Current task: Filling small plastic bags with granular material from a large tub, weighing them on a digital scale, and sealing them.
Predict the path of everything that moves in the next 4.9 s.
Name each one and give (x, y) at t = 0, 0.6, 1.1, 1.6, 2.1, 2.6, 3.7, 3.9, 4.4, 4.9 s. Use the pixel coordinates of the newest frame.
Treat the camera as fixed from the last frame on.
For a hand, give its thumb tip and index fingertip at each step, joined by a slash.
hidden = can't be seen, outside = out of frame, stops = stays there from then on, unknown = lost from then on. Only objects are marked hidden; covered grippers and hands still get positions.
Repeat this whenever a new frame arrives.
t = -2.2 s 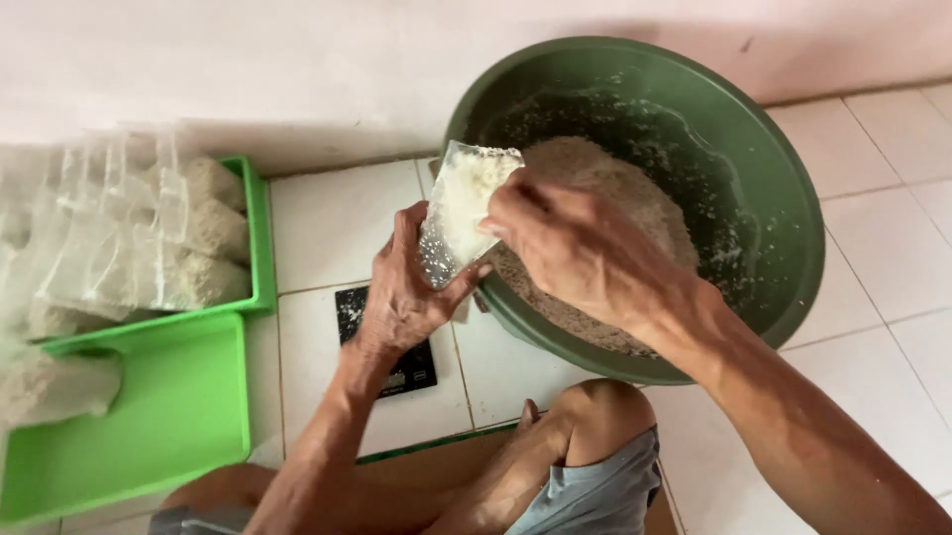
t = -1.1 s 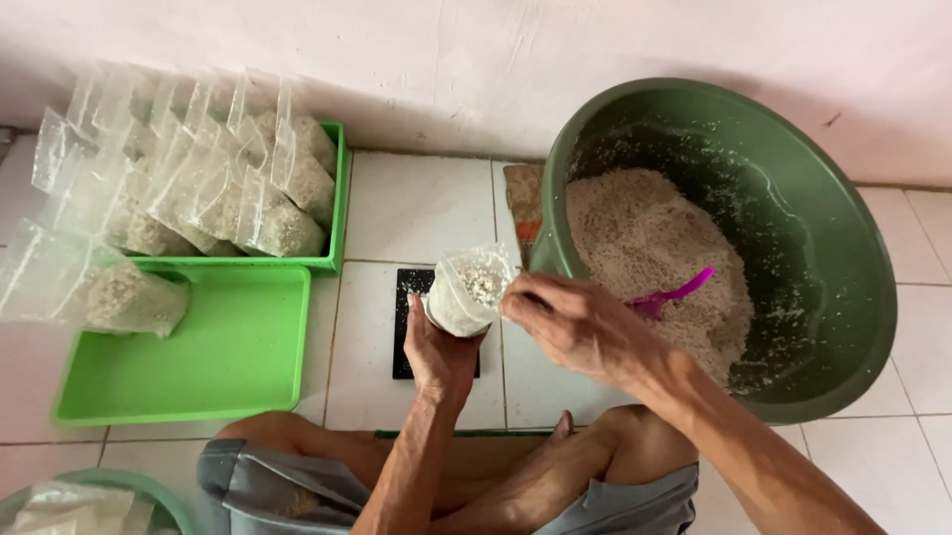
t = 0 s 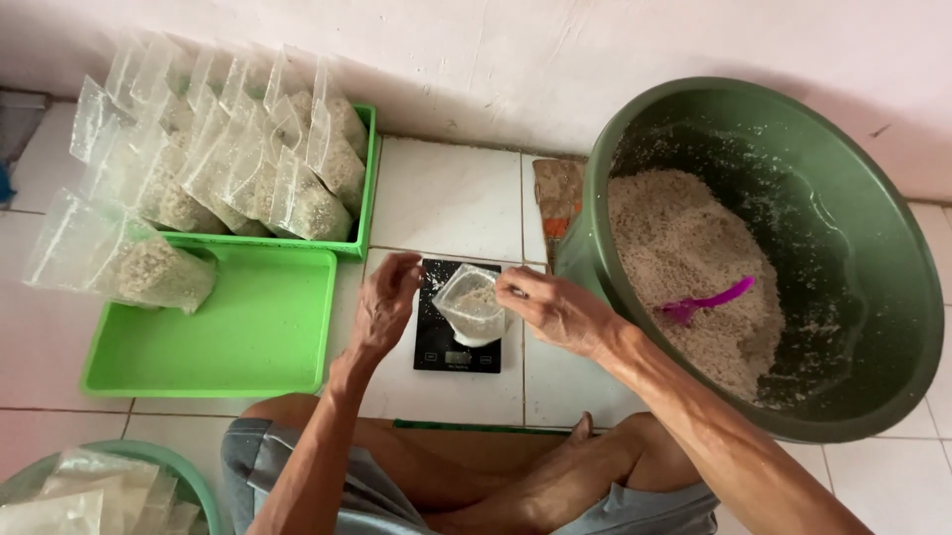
clear plastic bag of granules: (473, 306) (472, 283) stops
left hand: (421, 276)/(426, 262) (481, 319)/(459, 274) (473, 323)/(462, 277) (468, 328)/(460, 273) (303, 303)/(284, 285) (258, 300)/(252, 305) (314, 297)/(331, 312) (373, 309)/(383, 319) (428, 274)/(421, 254) (453, 266)/(459, 271)
right hand: (528, 297)/(507, 301) (517, 282)/(514, 292) (517, 298)/(515, 303) (512, 304)/(506, 284) (556, 338)/(557, 315) (543, 339)/(543, 320) (544, 335)/(549, 353) (545, 332)/(544, 336) (529, 295)/(542, 266) (522, 278)/(517, 278)

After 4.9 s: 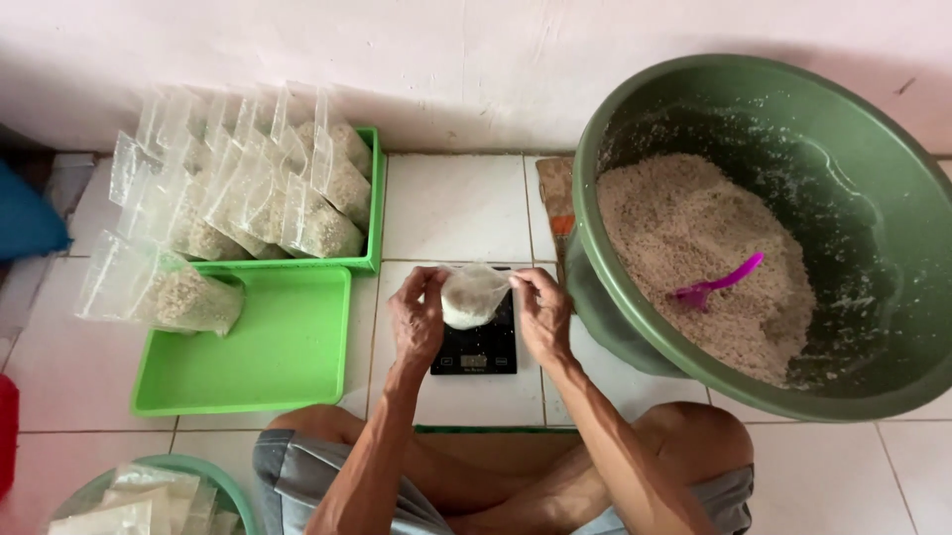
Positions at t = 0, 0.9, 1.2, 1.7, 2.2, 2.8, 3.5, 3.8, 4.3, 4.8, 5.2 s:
clear plastic bag of granules: (473, 296) (482, 315) (475, 322) (470, 317) (448, 331) (486, 339) (510, 362) (510, 369) (507, 359) (495, 375) (495, 368)
left hand: (444, 274)/(451, 278) (453, 294)/(462, 298) (440, 292)/(450, 294) (429, 288)/(443, 296) (394, 297)/(404, 305) (458, 336)/(435, 278) (510, 335)/(501, 338) (507, 338)/(494, 352) (484, 339)/(480, 349) stops
right hand: (514, 280)/(510, 281) (510, 299)/(509, 303) (519, 294)/(518, 299) (522, 310)/(525, 311) (496, 317)/(506, 323) (509, 326)/(515, 315) (519, 331)/(520, 332) (519, 341)/(517, 342) (522, 334)/(524, 345) (496, 345)/(493, 344) (498, 342)/(500, 345)

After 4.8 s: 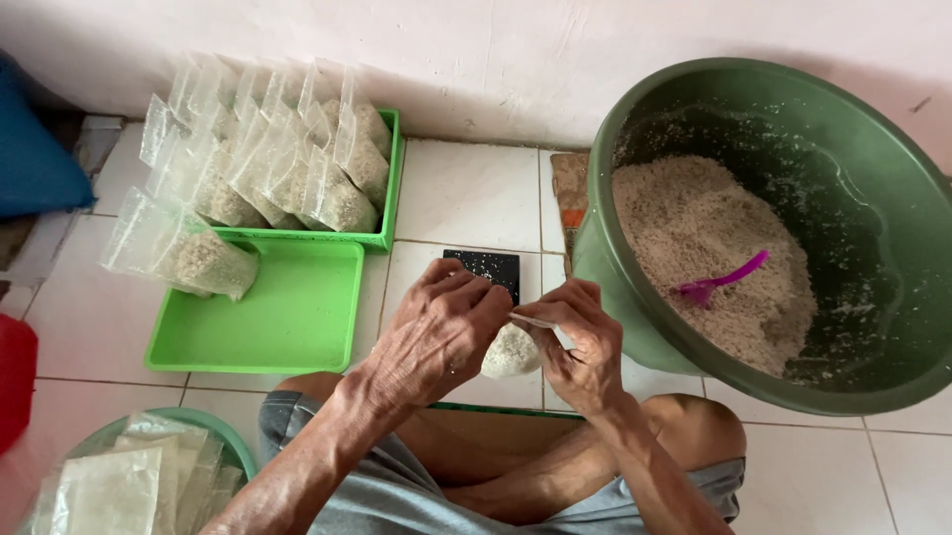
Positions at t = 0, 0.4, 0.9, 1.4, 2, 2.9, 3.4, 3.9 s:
clear plastic bag of granules: (510, 346) (510, 339) (508, 333) (500, 331) (489, 333) (312, 349) (164, 293) (192, 266)
left hand: (496, 307)/(491, 319) (500, 304)/(496, 317) (488, 303)/(477, 319) (473, 305)/(462, 317) (444, 308)/(441, 317) (375, 365)/(340, 328) (241, 311)/(203, 308) (254, 287)/(203, 283)
right hand: (516, 314)/(514, 313) (519, 310)/(521, 313) (528, 309)/(524, 313) (530, 309)/(523, 312) (527, 307)/(523, 309) (443, 307)/(434, 274) (639, 285)/(632, 273) (633, 306)/(631, 292)

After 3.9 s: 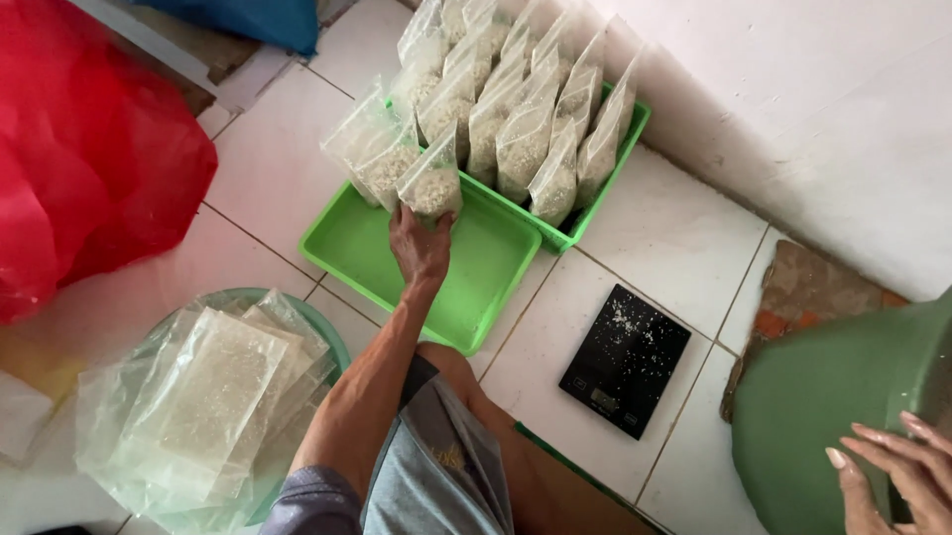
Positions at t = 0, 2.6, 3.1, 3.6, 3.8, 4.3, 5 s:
clear plastic zip bag: (213, 392) (213, 392) (249, 345) (274, 357) (387, 347) (664, 448) outside
left hand: (453, 219)/(416, 193) (312, 335)/(279, 312) (280, 376)/(208, 307) (278, 356)/(244, 286) (377, 339)/(371, 275) (691, 395)/(662, 363) (801, 530)/(768, 404)

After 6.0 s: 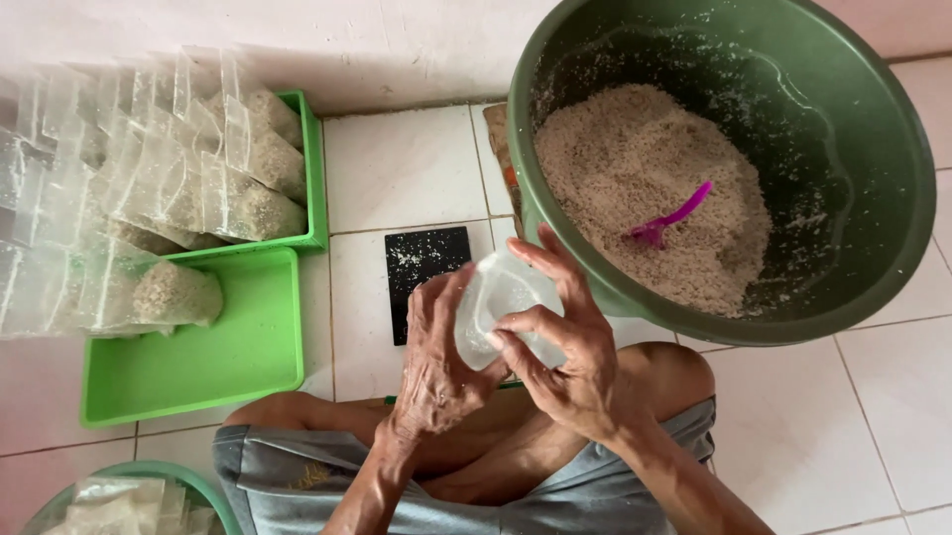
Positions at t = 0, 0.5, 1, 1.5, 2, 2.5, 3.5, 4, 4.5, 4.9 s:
clear plastic zip bag: (506, 309) (505, 318) (506, 327) (517, 295) (722, 125) (643, 104) (656, 109) (649, 119) (663, 146) (660, 150)
purple plastic spoon: (669, 220) (669, 220) (669, 220) (669, 220) (669, 220) (669, 220) (634, 215) (678, 210) (839, 112) (779, 116)
left hand: (515, 347)/(473, 270) (513, 353)/(462, 276) (513, 356)/(474, 285) (536, 353)/(474, 253) (710, 245)/(678, 52) (667, 164)/(602, 60) (676, 182)/(613, 63) (637, 184)/(612, 77) (642, 216)/(621, 101) (643, 218)/(630, 107)
right hand: (489, 341)/(495, 338) (493, 350)/(496, 341) (492, 331)/(491, 329) (544, 357)/(536, 356) (705, 201)/(710, 231) (661, 213)/(656, 195) (622, 217)/(622, 217) (671, 208)/(668, 227) (877, 117)/(863, 136) (819, 116)/(815, 132)

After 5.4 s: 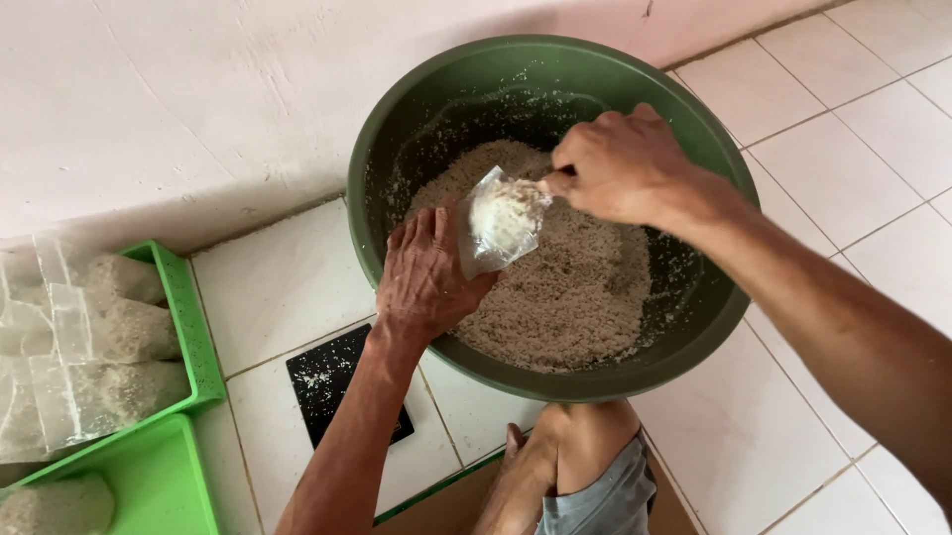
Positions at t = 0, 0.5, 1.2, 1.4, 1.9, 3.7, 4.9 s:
clear plastic zip bag: (503, 221) (468, 212) (468, 207) (463, 209) (468, 206) (477, 219) (540, 196)
purple plastic spoon: (527, 201) (483, 202) (605, 199) (618, 273) (586, 299) (534, 166) (544, 122)
left hand: (501, 276)/(456, 205) (490, 252)/(444, 191) (487, 246)/(432, 185) (486, 248)/(434, 194) (489, 249)/(433, 185) (485, 260)/(441, 196) (583, 253)/(530, 199)
right hand: (561, 184)/(581, 199) (542, 196)/(529, 188) (637, 181)/(644, 184) (655, 256)/(662, 253) (583, 297)/(585, 305) (579, 145)/(595, 164) (560, 175)/(563, 174)

